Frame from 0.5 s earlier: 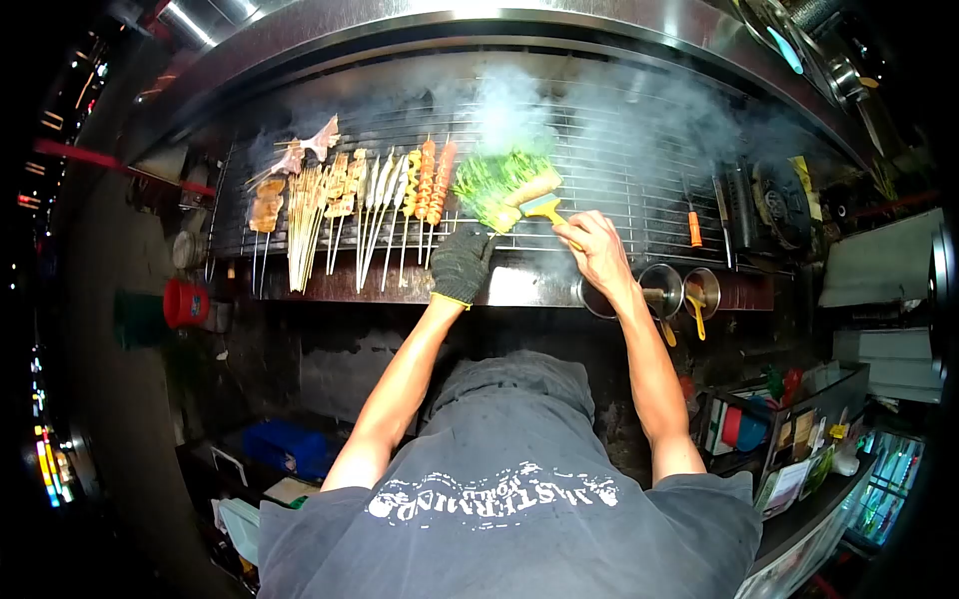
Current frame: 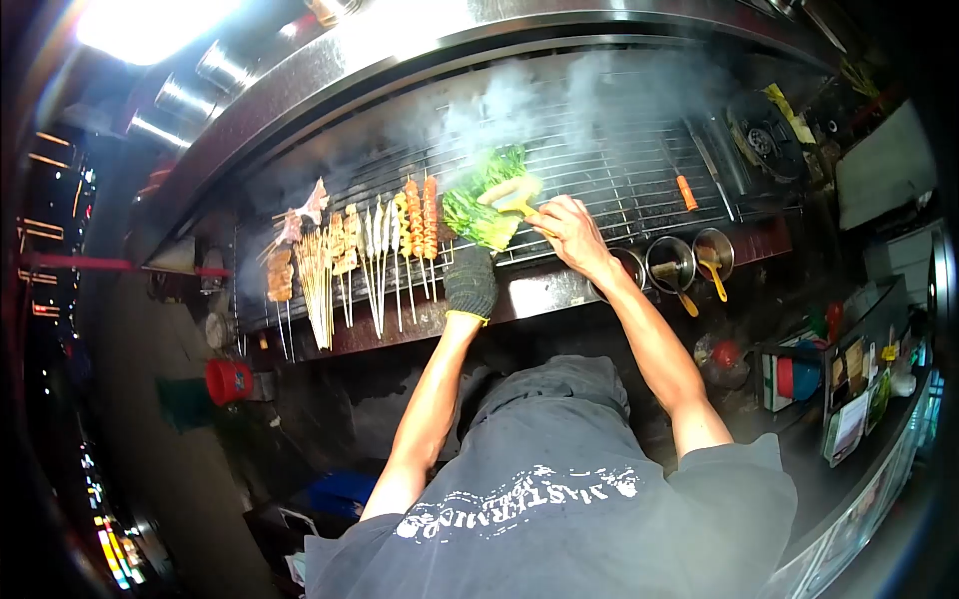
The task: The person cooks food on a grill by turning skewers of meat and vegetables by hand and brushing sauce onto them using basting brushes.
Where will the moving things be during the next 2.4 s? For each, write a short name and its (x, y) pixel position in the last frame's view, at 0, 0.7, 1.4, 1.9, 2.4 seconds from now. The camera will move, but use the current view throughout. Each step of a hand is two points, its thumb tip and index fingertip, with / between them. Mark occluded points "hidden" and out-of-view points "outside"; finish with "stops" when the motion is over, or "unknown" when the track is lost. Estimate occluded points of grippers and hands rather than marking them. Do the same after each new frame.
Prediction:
leafy green vegetable skewer: (485, 202) (497, 201) (458, 115) (493, 187) (469, 206)
yellow-handled basting brush: (520, 204) (626, 263) (620, 291) stops
left hand: (494, 256)/(486, 255) (496, 266)/(485, 263) (433, 174)/(434, 177) (499, 243)/(490, 246) (463, 371)/(454, 360)
right hand: (541, 231)/(532, 219) (655, 300)/(654, 288) (637, 316)/(633, 306) (626, 324)/(631, 303) (558, 390)/(560, 380)

